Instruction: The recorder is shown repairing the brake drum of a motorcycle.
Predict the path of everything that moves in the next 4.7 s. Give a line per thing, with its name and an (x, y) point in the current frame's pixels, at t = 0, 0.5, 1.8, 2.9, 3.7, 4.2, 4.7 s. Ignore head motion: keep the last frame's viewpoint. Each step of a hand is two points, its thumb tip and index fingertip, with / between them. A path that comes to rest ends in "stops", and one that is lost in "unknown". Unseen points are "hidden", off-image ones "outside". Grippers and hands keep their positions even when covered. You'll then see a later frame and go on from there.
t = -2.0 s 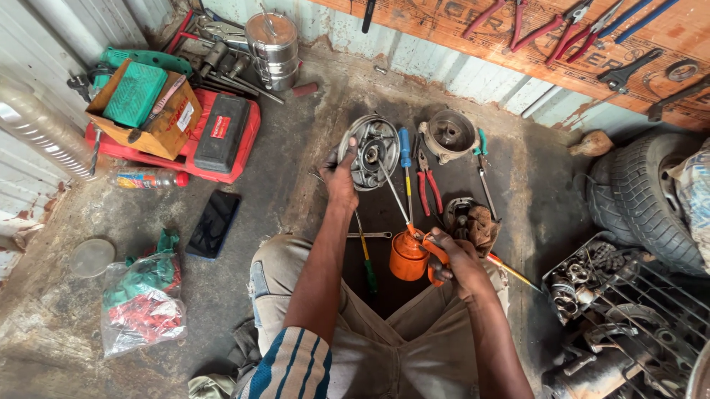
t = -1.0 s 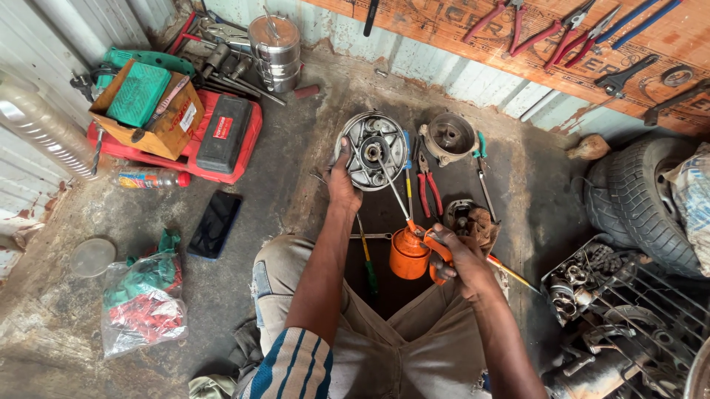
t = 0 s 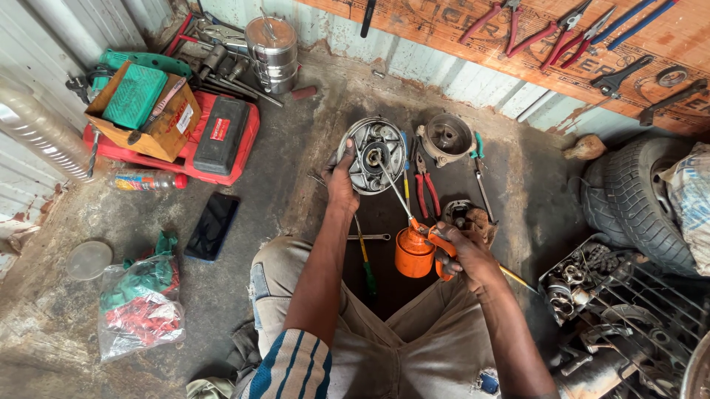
round metal brake drum plate: (372, 155) (370, 151) (363, 155) (372, 160) (376, 166) stops
orange oil can: (415, 252) (406, 216) (392, 205) stops
green-handled screwdriver: (365, 263) (365, 263) (428, 183) (458, 201) (461, 171) (461, 168) (457, 175)
left hand: (351, 145)/(350, 147) (339, 145)/(350, 142) (339, 141)/(329, 153) (356, 149)/(358, 155) (361, 151)/(361, 156) stops
right hand: (444, 224)/(434, 237) (431, 217)/(419, 216) (434, 197)/(428, 183) (410, 198)/(410, 198) (418, 177)/(403, 156) (428, 179)/(425, 169) (420, 185)/(419, 180)

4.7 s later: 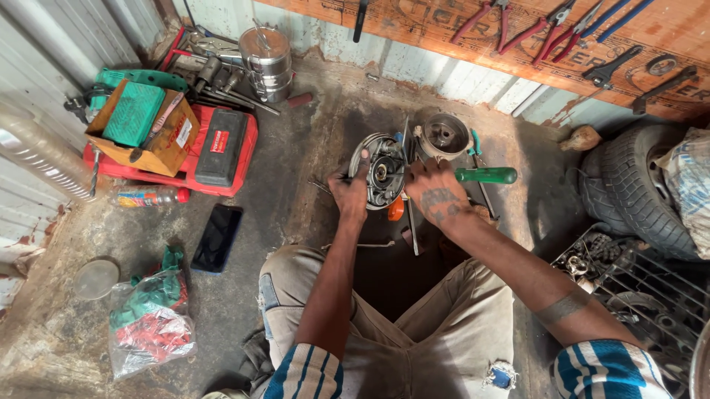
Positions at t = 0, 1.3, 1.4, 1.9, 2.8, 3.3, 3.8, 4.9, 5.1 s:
green-handled screwdriver: (461, 175) (477, 189) (477, 187) (477, 186) (477, 210) (473, 214) stops
left hand: (368, 155)/(363, 161) (383, 164)/(378, 169) (382, 163)/(378, 172) (378, 161)/(365, 168) (375, 163)/(361, 171) (381, 161)/(370, 169) (380, 161)/(369, 171) (385, 166)/(376, 172) (383, 167)/(378, 169)
right hand: (423, 185)/(422, 180) (424, 192)/(417, 191) (428, 191)/(417, 186) (429, 186)/(425, 183) (429, 193)/(426, 196) (423, 197)/(426, 203) (416, 206)/(419, 206) (419, 196)/(424, 202) (421, 198)/(426, 203)

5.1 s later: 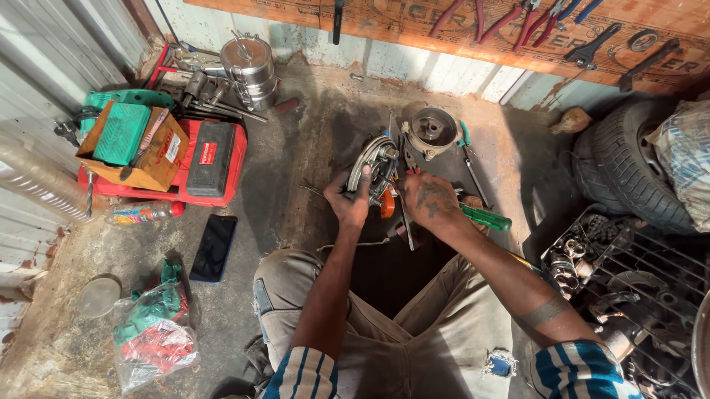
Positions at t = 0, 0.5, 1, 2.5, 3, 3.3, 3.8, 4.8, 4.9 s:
round metal brake drum plate: (375, 168) (375, 174) (381, 181) (373, 178) (375, 178) (375, 177) (378, 179) (381, 179) (383, 185)
green-handled screwdriver: (464, 211) (460, 216) (470, 207) (453, 228) (454, 222) (456, 226) (490, 227) (468, 192) (470, 192)
left hand: (367, 168)/(364, 170) (363, 169)/(363, 174) (373, 169)/(366, 176) (369, 172)/(344, 179) (370, 173)/(348, 179) (371, 173)/(349, 178) (369, 172)/(353, 174) (375, 171)/(362, 177) (375, 171)/(366, 178)
right hand: (410, 195)/(415, 199) (398, 201)/(400, 196) (415, 194)/(400, 188) (398, 203)/(403, 207) (408, 204)/(410, 211) (407, 211)/(414, 215) (426, 195)/(425, 190) (422, 199)/(420, 201) (424, 200)/(420, 200)

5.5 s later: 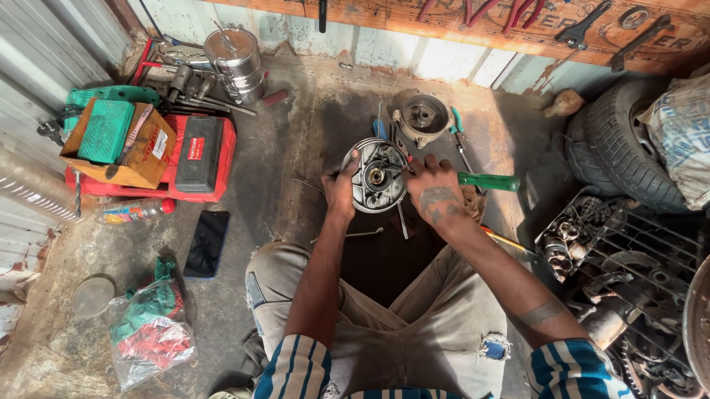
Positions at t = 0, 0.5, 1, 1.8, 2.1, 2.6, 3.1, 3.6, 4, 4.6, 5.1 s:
green-handled screwdriver: (464, 178) (472, 206) (464, 187) (459, 187) (458, 191) (446, 226) (460, 202) (456, 185) (450, 183) (449, 179) (462, 174)
left hand: (356, 156)/(344, 165) (340, 153)/(350, 151) (362, 159)/(353, 163) (355, 155)/(341, 163) (355, 155)/(348, 162) (356, 160)/(337, 169) (354, 161)/(338, 168) (354, 160)/(339, 165) (358, 159)/(348, 165) stops
right hand: (419, 184)/(414, 176) (418, 204)/(411, 192) (413, 184)/(407, 180) (414, 187)/(402, 172) (413, 189)/(405, 177) (401, 209)/(399, 204) (411, 196)/(395, 186) (411, 195)/(411, 193) (408, 193)/(410, 194) (407, 192)/(408, 193) (408, 182)/(403, 181)

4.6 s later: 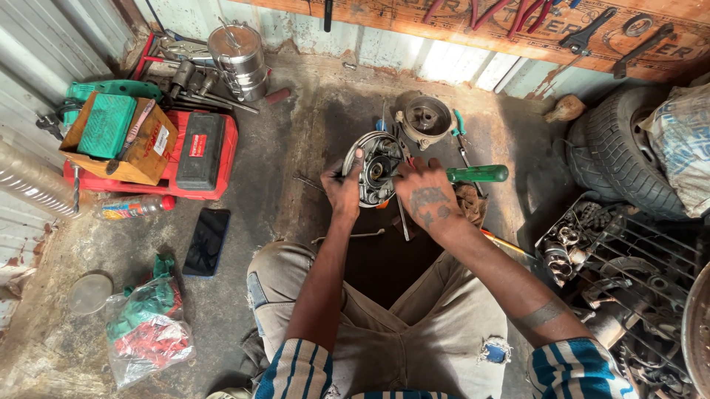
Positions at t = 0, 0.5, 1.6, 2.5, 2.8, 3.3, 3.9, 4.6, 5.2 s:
round metal brake drum plate: (374, 168) (375, 173) (360, 171) (365, 160) (366, 166) (382, 167) (386, 169) (386, 171) (448, 144)
green-handled screwdriver: (453, 175) (464, 170) (420, 186) (350, 262) stops
dirty brown rag: (469, 205) hidden hidden (473, 208) (455, 199) (396, 194) (392, 206) (501, 187) (512, 197)
left hand: (361, 156)/(353, 163) (364, 160)/(348, 165) (347, 160)/(335, 167) (340, 145)/(340, 148) (348, 155)/(340, 164) (369, 163)/(350, 168) (382, 166)/(366, 172) (362, 154)/(365, 158) (413, 132)/(415, 136)
right hand: (410, 189)/(411, 190) (410, 179)/(405, 178) (409, 190)/(408, 188) (443, 205)/(466, 182) (462, 190)/(468, 191) (399, 182)/(400, 168) (396, 188)/(393, 176) (564, 184)/(575, 173) (502, 181)/(514, 147)

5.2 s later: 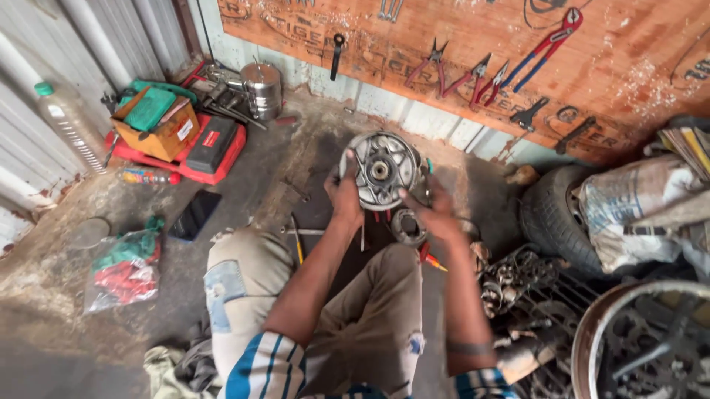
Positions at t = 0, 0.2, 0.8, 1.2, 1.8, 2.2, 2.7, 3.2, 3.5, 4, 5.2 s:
round metal brake drum plate: (379, 171) (373, 177) (335, 191) (310, 183) (280, 166) (289, 170) (297, 175) (309, 190) (310, 189) (338, 190) (321, 228)
orange oil can: (340, 218) (340, 218) (340, 218) (340, 218) (340, 218) (347, 188) (347, 181) stops
green-handled screwdriver: (300, 250) (300, 250) (300, 250) (300, 250) (300, 250) (300, 250) (300, 250) (289, 265) (280, 245) stops
slim steel spanner: (307, 232) (307, 232) (307, 232) (307, 232) (307, 232) (307, 232) (307, 232) (275, 234) (279, 243) stops
left hand: (351, 156)/(358, 162) (338, 162)/(349, 162) (305, 176)/(322, 176) (275, 170)/(287, 177) (250, 157)/(260, 160) (261, 158)/(268, 165) (275, 168)/(278, 172) (284, 179)/(284, 191) (285, 183)/(286, 190) (326, 204)/(321, 189) (322, 245)/(299, 238)
right hand: (404, 198)/(419, 175) (385, 297)/(373, 261) (351, 301)/(340, 274) (308, 248)/(294, 230) (341, 197)/(362, 195) (359, 205)/(366, 205) (317, 249)/(346, 220) (302, 232)/(312, 235) (350, 200)/(332, 203) (342, 209)/(354, 188) (336, 229)/(340, 214)

